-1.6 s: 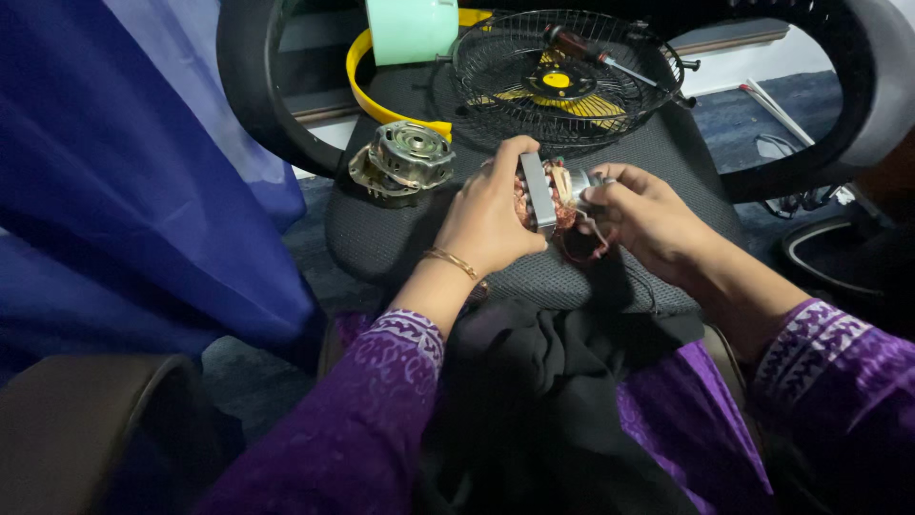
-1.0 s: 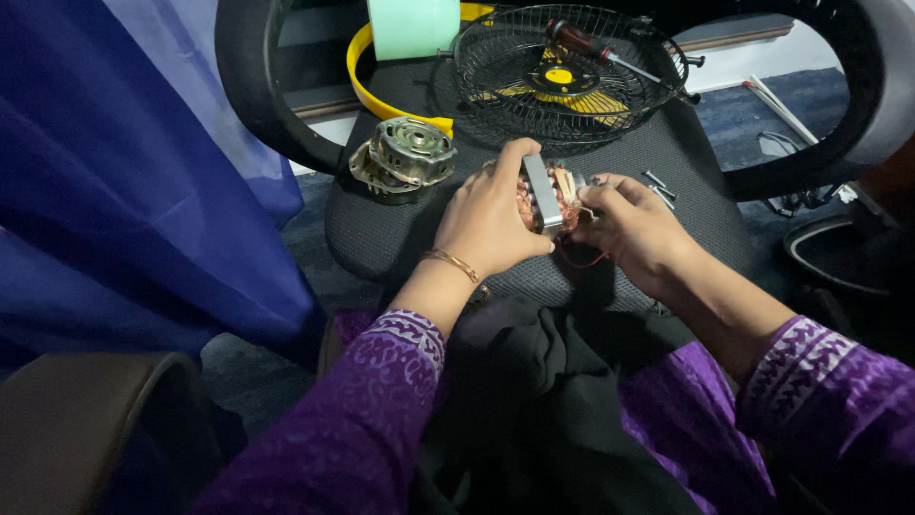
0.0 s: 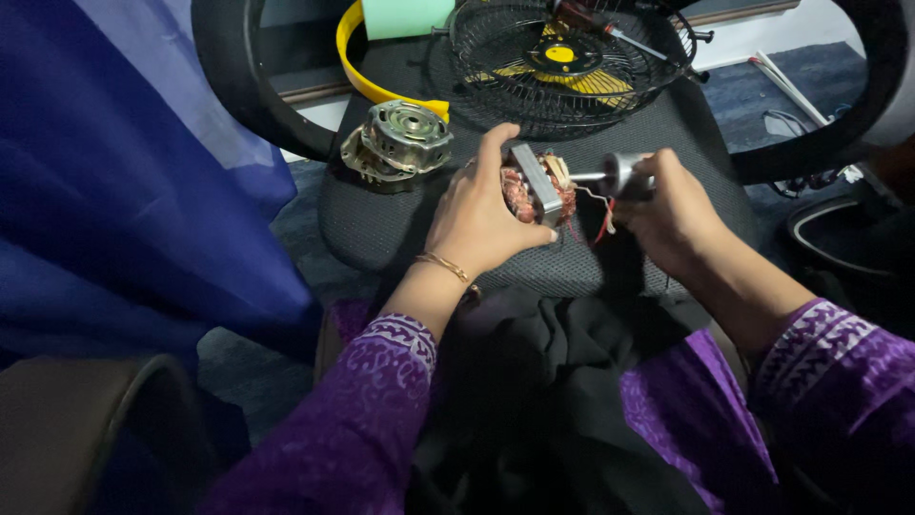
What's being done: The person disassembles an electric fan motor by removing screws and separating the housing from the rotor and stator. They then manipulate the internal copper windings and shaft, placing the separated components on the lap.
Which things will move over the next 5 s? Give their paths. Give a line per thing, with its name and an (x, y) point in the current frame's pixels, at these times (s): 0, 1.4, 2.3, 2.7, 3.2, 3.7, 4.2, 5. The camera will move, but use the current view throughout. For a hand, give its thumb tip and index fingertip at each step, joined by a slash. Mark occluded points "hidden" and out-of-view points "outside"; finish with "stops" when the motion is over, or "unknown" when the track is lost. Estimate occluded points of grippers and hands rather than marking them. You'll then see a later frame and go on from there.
stator with copper windings: (536, 183) (526, 185) (539, 191) (542, 192) (550, 198) (554, 195) (545, 189) (541, 186)
metal rotor with shaft: (622, 175) (651, 174) (580, 200) (584, 200) (587, 208) (594, 204) (585, 202) (582, 198)
left hand: (551, 236)/(514, 123) (556, 156)/(483, 187) (552, 181)/(509, 183) (559, 175)/(507, 183) (555, 190)/(517, 211) (533, 188)/(518, 183) (559, 240)/(533, 191) (558, 230)/(519, 185)
right hand: (652, 167)/(629, 169) (680, 164)/(668, 158) (600, 191)/(599, 188) (591, 181)/(592, 182) (597, 195)/(578, 186) (597, 216)/(596, 189) (598, 208)/(591, 193) (592, 206)/(585, 194)

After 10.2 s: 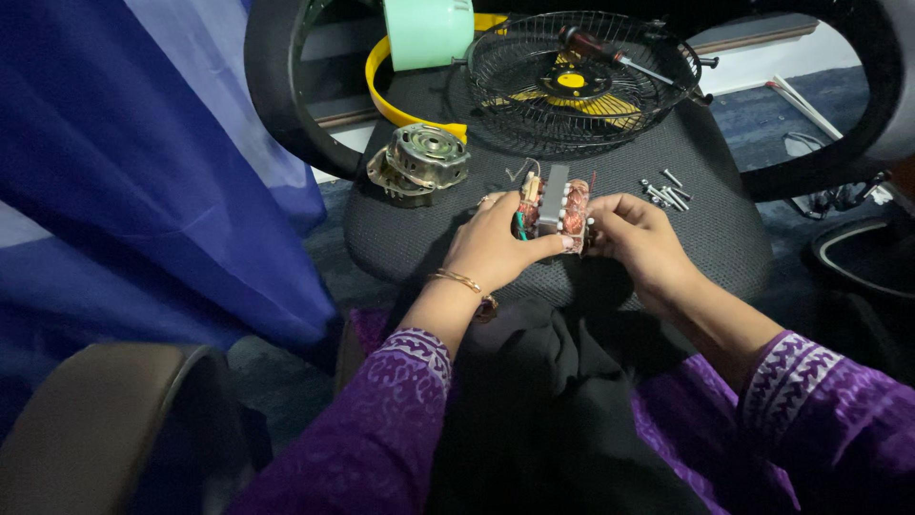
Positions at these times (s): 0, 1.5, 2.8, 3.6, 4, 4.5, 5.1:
stator with copper windings: (553, 203) (562, 177) (549, 181) stops
metal rotor with shaft: (588, 220) (593, 190) (587, 202) (586, 199) (589, 202) (588, 201) (584, 197)
left hand: (570, 244)/(532, 196) (567, 218)/(542, 182) (565, 198)/(525, 183) (562, 202)/(526, 176) (564, 204)/(524, 193) stops
right hand: (593, 210)/(585, 217) (596, 194)/(593, 188) (593, 203)/(587, 214) (584, 213)/(583, 199) (589, 216)/(581, 206) (586, 209)/(583, 216) (590, 194)/(588, 221)

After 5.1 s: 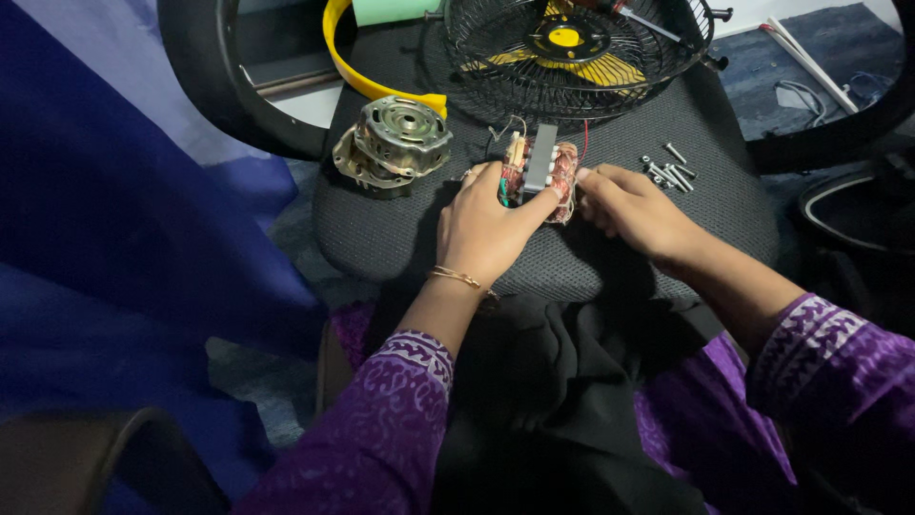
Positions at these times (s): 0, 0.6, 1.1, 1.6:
right hand: (586, 174)/(583, 205) (585, 185)/(583, 207) (587, 186)/(576, 197) (575, 188)/(563, 191)

